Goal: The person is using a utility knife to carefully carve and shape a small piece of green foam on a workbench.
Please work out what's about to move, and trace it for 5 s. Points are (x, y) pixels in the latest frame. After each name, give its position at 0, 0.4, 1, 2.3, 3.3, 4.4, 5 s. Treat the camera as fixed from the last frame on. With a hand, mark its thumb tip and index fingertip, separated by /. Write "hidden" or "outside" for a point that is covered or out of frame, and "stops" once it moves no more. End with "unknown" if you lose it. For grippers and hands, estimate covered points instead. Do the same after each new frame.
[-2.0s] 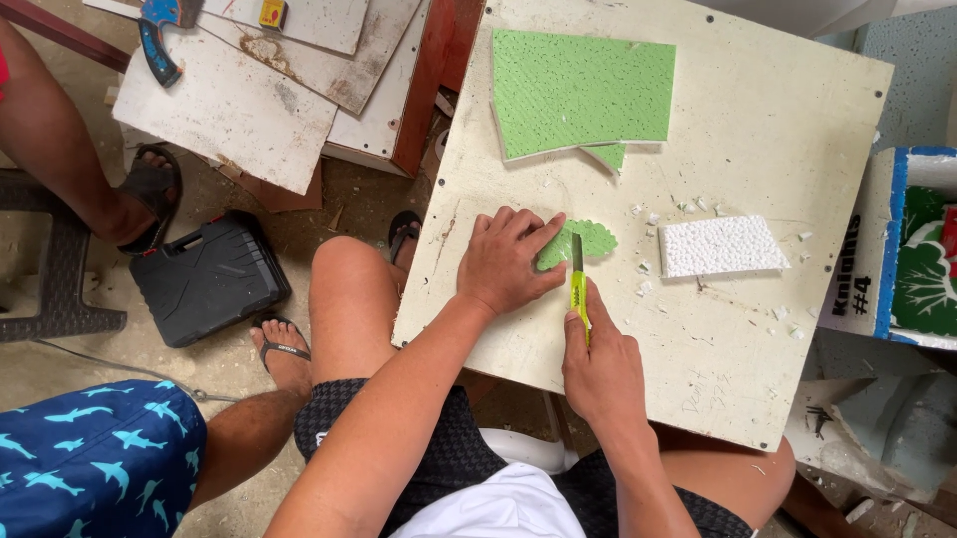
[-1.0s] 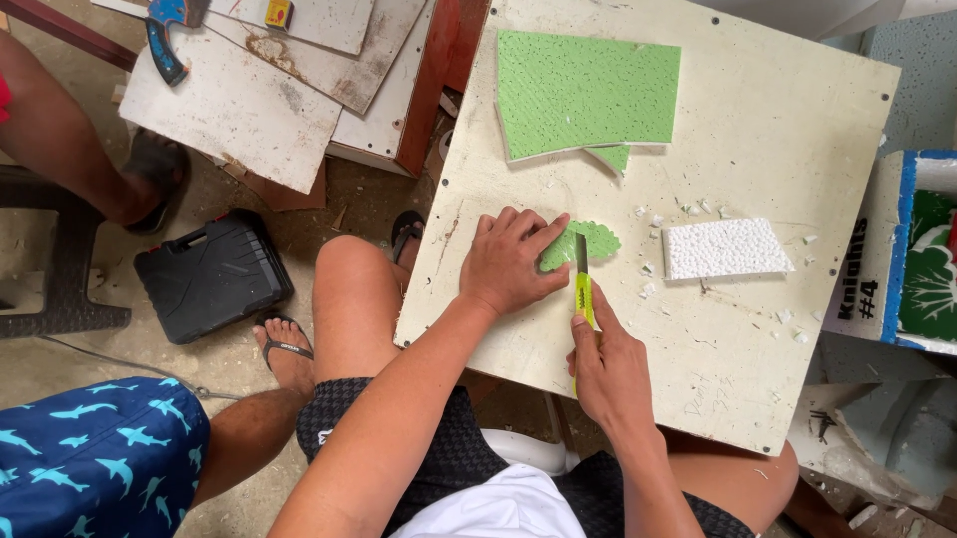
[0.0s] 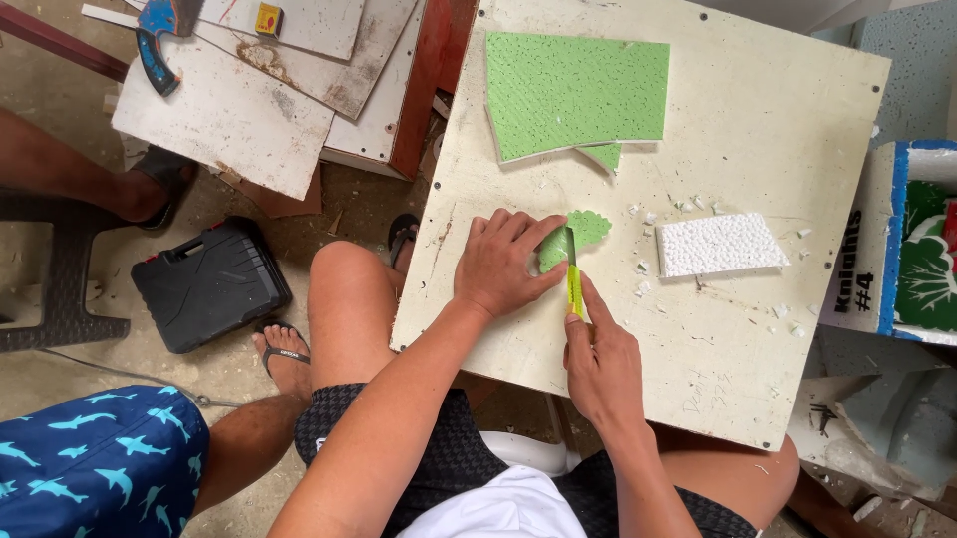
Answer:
yellow utility knife: (574, 293) (574, 290) (596, 305) (595, 301) (598, 303) (599, 305) (640, 287)
right hand: (575, 320)/(579, 279) (577, 316)/(579, 277) (607, 319)/(601, 288) (603, 319)/(599, 289) (611, 323)/(603, 290) (613, 322)/(598, 288) (648, 303)/(642, 270)

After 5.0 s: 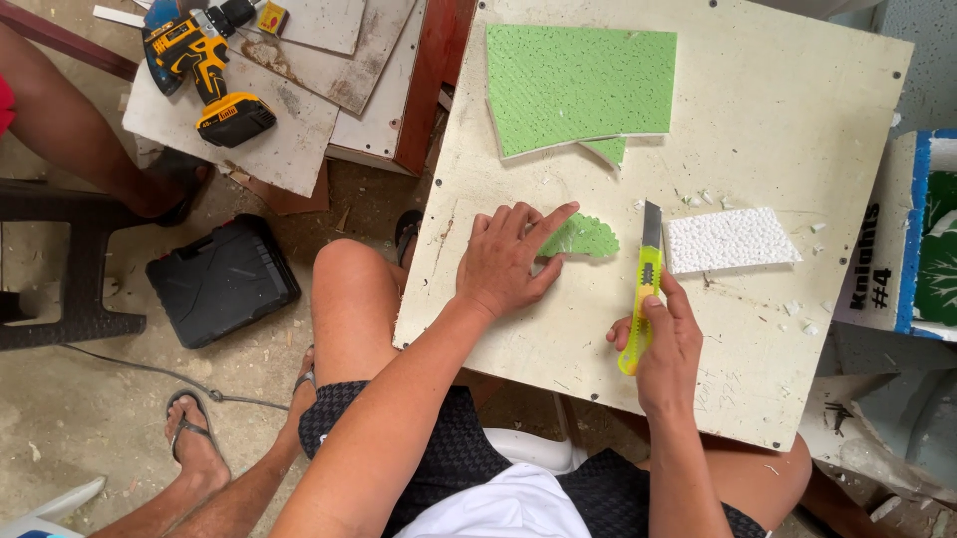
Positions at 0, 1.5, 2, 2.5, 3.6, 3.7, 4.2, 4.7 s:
yellow utility knife: (646, 285) (578, 304) stops
right hand: (653, 302)/(648, 267) (586, 304)/(562, 297) (581, 298)/(558, 295) (578, 298)/(559, 296) (568, 296)/(552, 312) (567, 296)/(551, 311) (563, 297)/(550, 314) (565, 302)/(548, 319)

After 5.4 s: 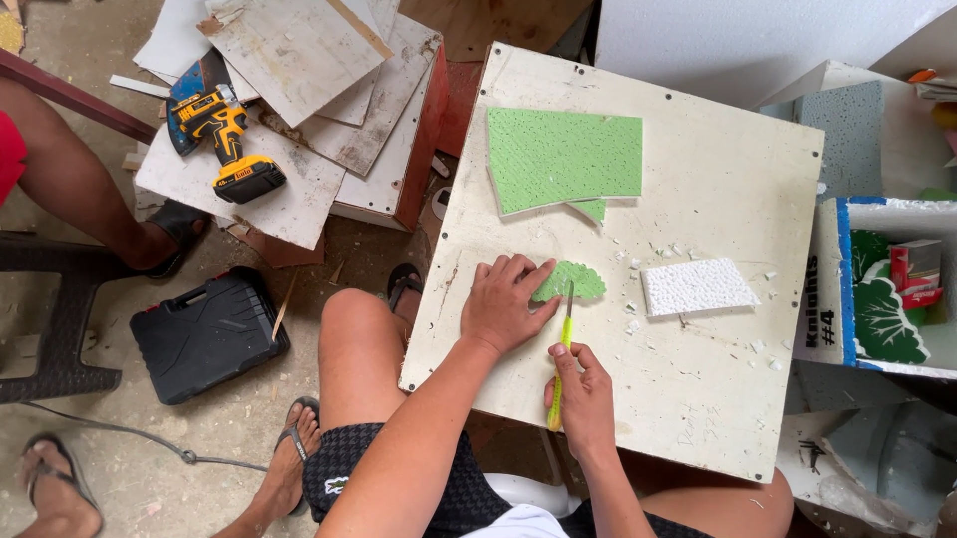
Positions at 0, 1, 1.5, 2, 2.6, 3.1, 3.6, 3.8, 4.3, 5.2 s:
yellow utility knife: (565, 347) (569, 373) (573, 335) (568, 337) (578, 348) (570, 339) stops
right hand: (558, 345)/(548, 361) (569, 375)/(547, 382) (578, 334)/(550, 343) (570, 336)/(548, 347) (584, 349)/(554, 348) (579, 338)/(549, 344) (579, 336)/(548, 343) stops

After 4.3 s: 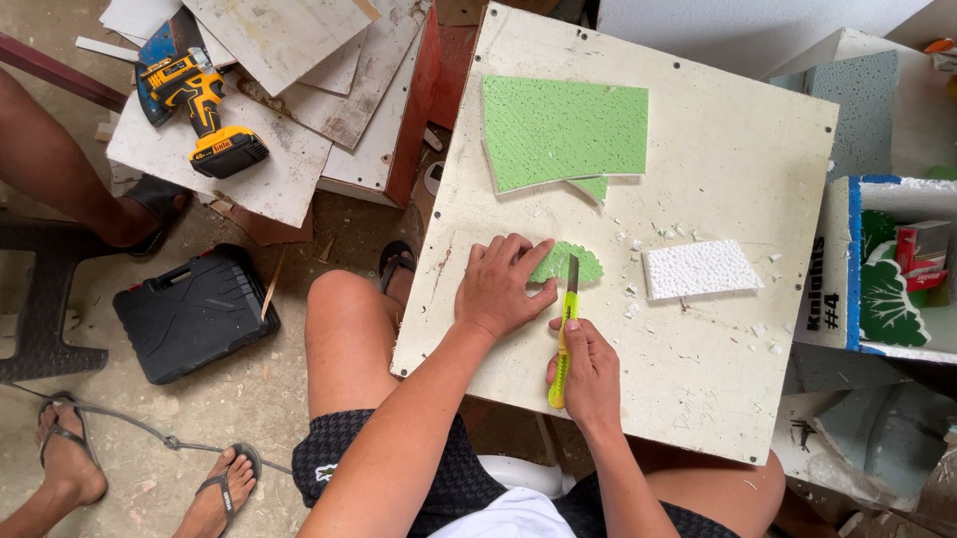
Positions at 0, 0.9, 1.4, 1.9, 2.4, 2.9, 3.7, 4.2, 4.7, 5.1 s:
yellow utility knife: (568, 324) (568, 324) (569, 326) (567, 333) (574, 353) (573, 327) (541, 352) (557, 331) (602, 331) (591, 311)
small scalloped green foam piece: (567, 263) (567, 263) (566, 264) (566, 263) (568, 264) (567, 263) (505, 249) (534, 261) (566, 266) (560, 263)
left hand: (552, 280)/(551, 245) (553, 280)/(550, 246) (554, 279)/(549, 245) (555, 280)/(550, 246) (557, 281)/(551, 244) (555, 280)/(550, 244) (494, 270)/(483, 232) (522, 278)/(515, 241) (551, 286)/(555, 243) (547, 283)/(552, 243)
right hand: (576, 321)/(547, 330) (572, 320)/(548, 334) (575, 322)/(549, 341) (574, 329)/(548, 350) (578, 351)/(552, 371) (579, 322)/(554, 340) (539, 353)/(526, 365) (566, 328)/(534, 337) (612, 327)/(580, 333) (607, 307)/(569, 312)

